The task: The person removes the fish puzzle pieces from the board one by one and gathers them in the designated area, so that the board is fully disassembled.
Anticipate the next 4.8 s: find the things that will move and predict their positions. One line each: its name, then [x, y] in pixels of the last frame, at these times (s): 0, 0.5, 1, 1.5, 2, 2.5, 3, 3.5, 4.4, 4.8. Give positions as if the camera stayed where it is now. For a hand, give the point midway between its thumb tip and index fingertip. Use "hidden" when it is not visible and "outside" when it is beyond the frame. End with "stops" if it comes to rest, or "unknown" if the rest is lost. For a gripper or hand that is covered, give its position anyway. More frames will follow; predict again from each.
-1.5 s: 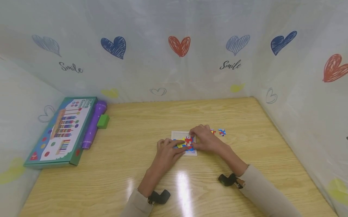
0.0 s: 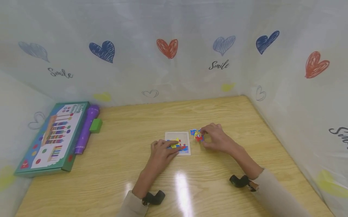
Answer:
red puzzle piece with white spot: [198, 137] [204, 137] [207, 137] [212, 137] [214, 137] stops
right hand: [201, 139] [206, 139] [210, 139] [214, 139] [217, 139] [219, 140] [219, 139] [212, 137] [187, 141] [181, 141]

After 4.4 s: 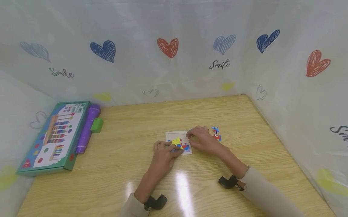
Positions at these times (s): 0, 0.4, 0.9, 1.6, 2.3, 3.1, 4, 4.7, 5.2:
yellow puzzle piece with blue tab: [177, 143] [177, 143] [178, 143] [178, 143] [178, 143] [178, 143] [179, 141] [182, 139] [187, 139]
right hand: [188, 141] [182, 141] [180, 141] [179, 141] [179, 141] [179, 141] [181, 139] [184, 138] [189, 136]

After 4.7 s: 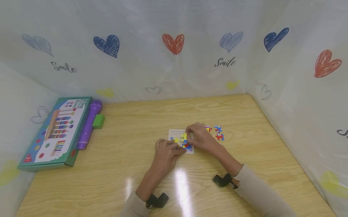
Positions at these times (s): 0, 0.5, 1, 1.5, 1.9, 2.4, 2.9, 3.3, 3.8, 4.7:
yellow puzzle piece with blue tab: [184, 138] [190, 137] [196, 137] [200, 136] [202, 136] [204, 136] [207, 136] stops
right hand: [186, 136] [192, 135] [197, 135] [202, 135] [204, 135] [207, 136] stops

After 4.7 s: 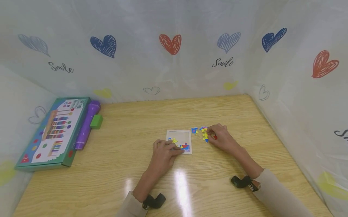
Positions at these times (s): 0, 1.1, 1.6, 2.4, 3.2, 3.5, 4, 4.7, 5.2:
right hand: [208, 137] [190, 137] [183, 138] [176, 141] [175, 142] [174, 142] [175, 141] [175, 140] [179, 138]

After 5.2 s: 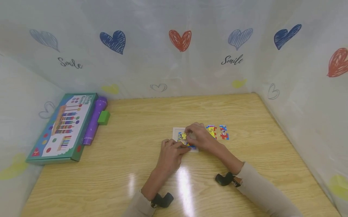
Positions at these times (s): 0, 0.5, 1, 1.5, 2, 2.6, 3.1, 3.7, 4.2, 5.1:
blue and yellow puzzle piece with black-and-white marking: [182, 136] [189, 135] [196, 134] [200, 135] [201, 135] [202, 136] stops
right hand: [186, 136] [192, 136] [199, 135] [203, 136] [205, 136] [206, 137] [206, 137] [206, 137] [200, 139] [190, 142]

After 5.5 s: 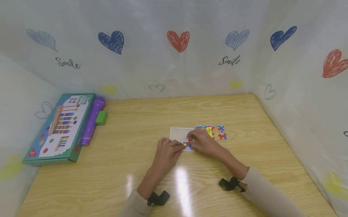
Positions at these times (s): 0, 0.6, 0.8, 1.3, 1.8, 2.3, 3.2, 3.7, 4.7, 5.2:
blue and red corner puzzle piece: [189, 145] [189, 145] [189, 144] [189, 143] [189, 143] [191, 142] [202, 142] [210, 143] [221, 144] [223, 144]
right hand: [188, 142] [190, 143] [191, 147] [190, 146] [190, 146] [193, 145] [204, 144] [211, 146] [222, 147] [225, 147]

